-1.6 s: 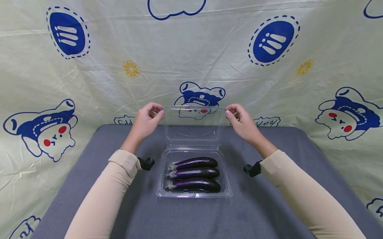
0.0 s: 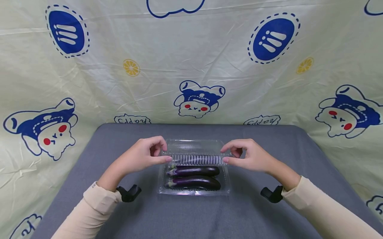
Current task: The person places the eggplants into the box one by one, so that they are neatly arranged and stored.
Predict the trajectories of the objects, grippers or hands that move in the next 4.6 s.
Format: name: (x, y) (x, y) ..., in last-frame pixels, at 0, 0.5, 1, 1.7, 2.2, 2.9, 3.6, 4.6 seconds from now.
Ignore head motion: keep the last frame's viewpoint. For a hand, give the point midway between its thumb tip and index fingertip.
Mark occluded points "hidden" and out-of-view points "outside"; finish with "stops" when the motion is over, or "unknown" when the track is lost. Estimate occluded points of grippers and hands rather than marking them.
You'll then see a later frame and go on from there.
left hand: (175, 155) (176, 173) (176, 169) (172, 153) (170, 154) (169, 165) (169, 174) (170, 188)
right hand: (230, 156) (230, 172) (230, 173) (229, 150) (229, 153) (232, 164) (233, 172) (233, 181)

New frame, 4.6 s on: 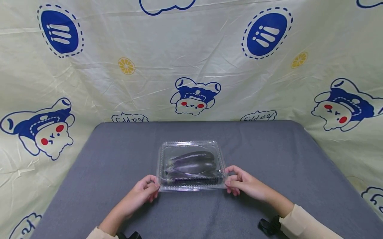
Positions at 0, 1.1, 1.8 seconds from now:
right hand: (230, 177) (232, 187) (233, 186)

